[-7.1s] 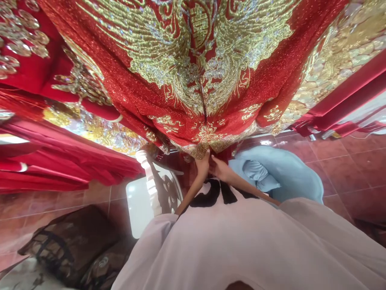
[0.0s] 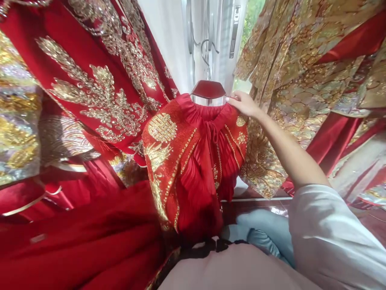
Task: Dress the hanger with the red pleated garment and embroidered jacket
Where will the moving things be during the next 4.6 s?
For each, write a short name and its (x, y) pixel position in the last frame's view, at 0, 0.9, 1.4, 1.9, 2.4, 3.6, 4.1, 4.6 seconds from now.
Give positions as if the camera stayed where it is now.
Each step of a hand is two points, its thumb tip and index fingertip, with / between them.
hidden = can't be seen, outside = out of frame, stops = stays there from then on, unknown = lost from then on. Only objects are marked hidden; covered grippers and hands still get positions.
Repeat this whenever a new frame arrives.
red pleated skirt: (199, 165) (205, 157) (211, 159) (207, 158) (205, 160) (204, 159) (203, 156) (201, 183)
right hand: (226, 100)/(232, 105) (203, 151)/(204, 152) (202, 206)/(202, 209) (217, 172)/(214, 173) (210, 154)/(208, 158) (240, 151)/(238, 156) (268, 99)/(266, 108) (257, 123)/(259, 120)

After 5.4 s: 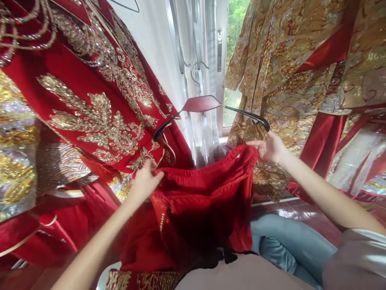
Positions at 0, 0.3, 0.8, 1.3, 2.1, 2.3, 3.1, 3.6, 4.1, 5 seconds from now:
red pleated skirt: (205, 205) (205, 196) (202, 184) (213, 176) (222, 171) (226, 163) (205, 165) (205, 168) (207, 172) (207, 166)
left hand: (162, 173)/(157, 170) (149, 153)/(144, 155) (141, 125)/(136, 122) (184, 143)/(187, 136) (233, 95)/(227, 102) (234, 94)/(227, 101) (199, 112)/(194, 113) (161, 132)/(165, 135) (179, 108)/(177, 115) unknown
right hand: (263, 128)/(249, 143) (270, 111)/(270, 121) (264, 112)/(266, 119) (263, 114)/(264, 122) (271, 129)/(269, 122) (274, 104)/(274, 97) (210, 102)/(216, 101) (197, 106)/(208, 106) stops

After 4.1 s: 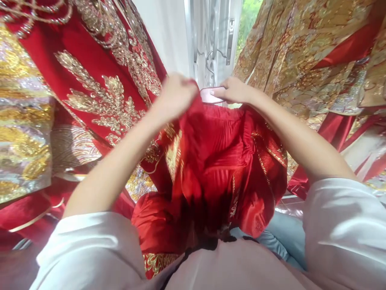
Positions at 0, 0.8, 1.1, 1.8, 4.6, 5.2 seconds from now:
red pleated skirt: (220, 161) (214, 157) (213, 157) (223, 155) (214, 153) (213, 151)
right hand: (211, 96)/(220, 96) (210, 96)/(220, 99) (220, 92)/(227, 94) (269, 96)/(268, 95) (251, 103)/(243, 104) (245, 107)/(244, 108)

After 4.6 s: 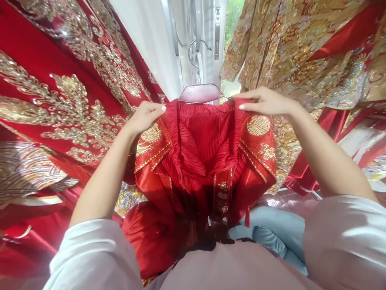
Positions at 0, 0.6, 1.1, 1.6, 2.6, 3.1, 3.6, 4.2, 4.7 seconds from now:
red pleated skirt: (205, 161) (204, 158) (206, 161) (207, 157) (207, 155) stops
left hand: (168, 108)/(164, 120) (168, 108)/(165, 117) (172, 125)/(168, 112) (178, 119)/(170, 100) (203, 198)/(205, 203) (210, 197)/(210, 202) (208, 205)/(205, 205) (203, 190)/(203, 194) (205, 191)/(204, 197)
right hand: (242, 102)/(233, 102) (236, 106)/(235, 107) (249, 98)/(244, 102) (227, 103)/(231, 101) (197, 195)/(203, 203) (205, 174)/(204, 179) (205, 177)/(203, 183) (202, 163)/(199, 169) (199, 168)/(202, 170)

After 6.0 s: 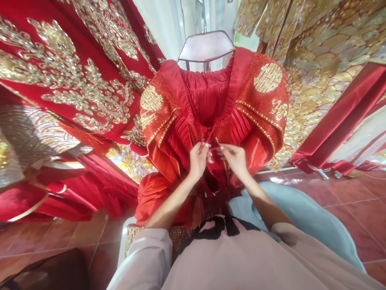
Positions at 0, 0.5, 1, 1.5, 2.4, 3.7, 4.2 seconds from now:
left hand: (210, 143)/(210, 148) (211, 148)/(207, 148) (218, 150)/(213, 150) (181, 122)/(174, 123) (179, 74)/(166, 80) (202, 101)/(202, 101) (197, 86)/(191, 98)
right hand: (220, 147)/(217, 147) (209, 146)/(213, 140) (221, 147)/(216, 138) (280, 109)/(276, 108) (255, 64)/(260, 64) (216, 91)/(214, 96) (222, 80)/(224, 89)

